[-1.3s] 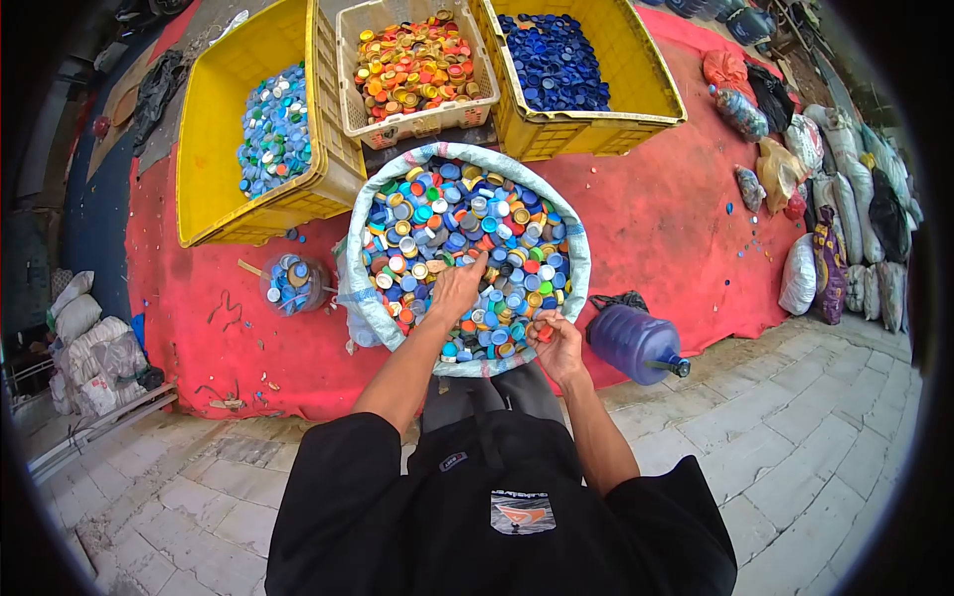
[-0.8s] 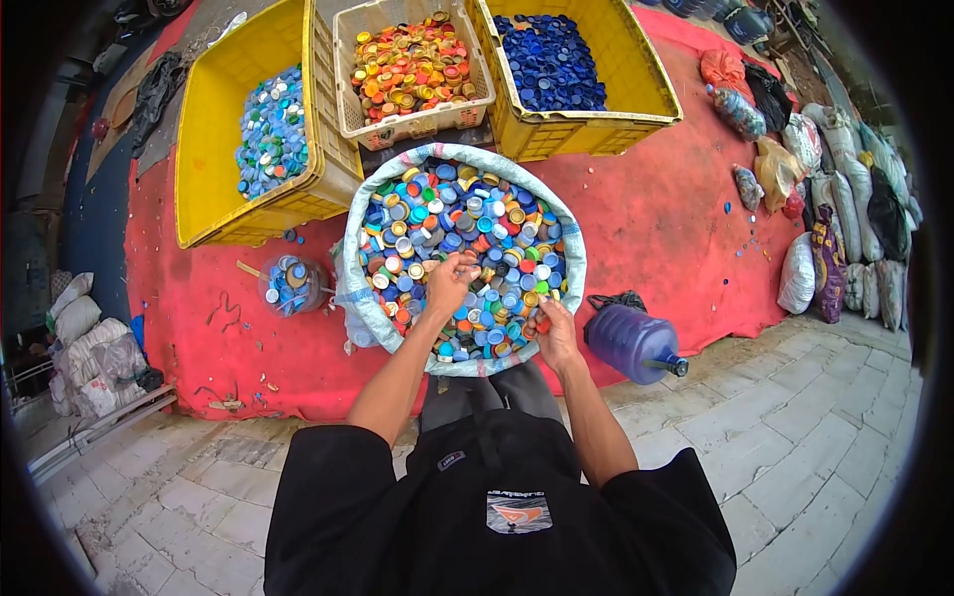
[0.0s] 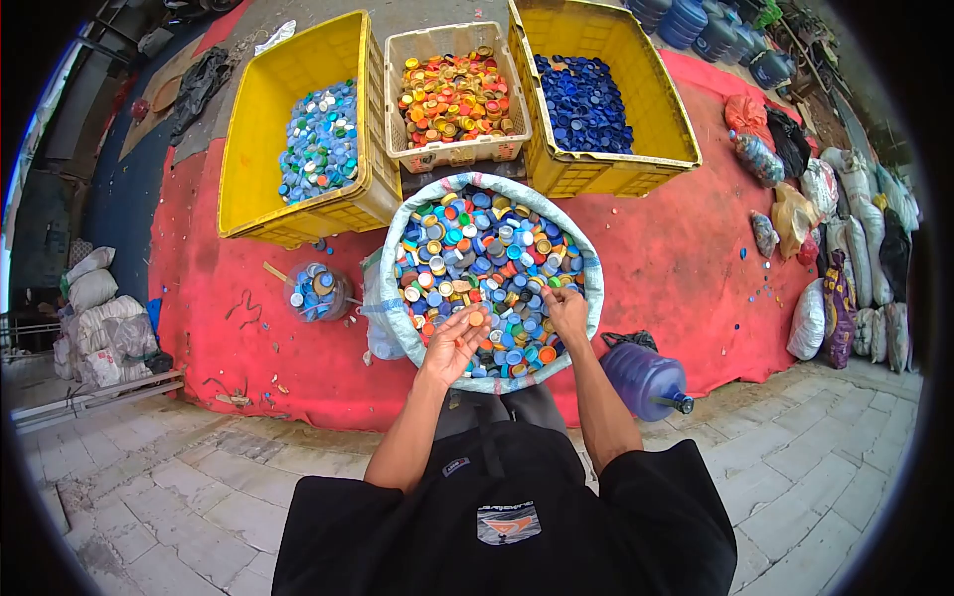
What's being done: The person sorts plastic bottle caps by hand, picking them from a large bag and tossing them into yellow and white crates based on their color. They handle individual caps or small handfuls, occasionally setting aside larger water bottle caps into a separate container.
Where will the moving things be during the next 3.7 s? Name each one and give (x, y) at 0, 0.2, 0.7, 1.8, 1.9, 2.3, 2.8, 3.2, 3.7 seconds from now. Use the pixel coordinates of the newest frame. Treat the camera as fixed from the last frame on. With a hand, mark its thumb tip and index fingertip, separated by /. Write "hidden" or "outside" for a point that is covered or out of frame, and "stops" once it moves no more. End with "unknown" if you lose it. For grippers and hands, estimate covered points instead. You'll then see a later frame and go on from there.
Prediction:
handful of orange bottle caps: (475, 317) (473, 315) (465, 317) (433, 348) (433, 346) (453, 326) hidden hidden hidden
handful of red bottle caps: (556, 321) (555, 314) (515, 313) (501, 291) (500, 290) (496, 322) hidden hidden hidden
left hand: (466, 317)/(477, 306) (460, 312)/(473, 301) (438, 300)/(470, 295) (402, 333)/(436, 327) (403, 332)/(435, 326) (421, 311)/(456, 308) (369, 110)/(421, 130) (402, 280)/(414, 287) (425, 354)/(435, 371)
right hand: (547, 291)/(549, 296) (556, 293)/(549, 293) (532, 300)/(512, 296) (498, 290)/(510, 289) (497, 288)/(504, 292) (509, 319)/(494, 305) (513, 124)/(490, 133) (521, 283)/(517, 301) (451, 318)/(449, 298)

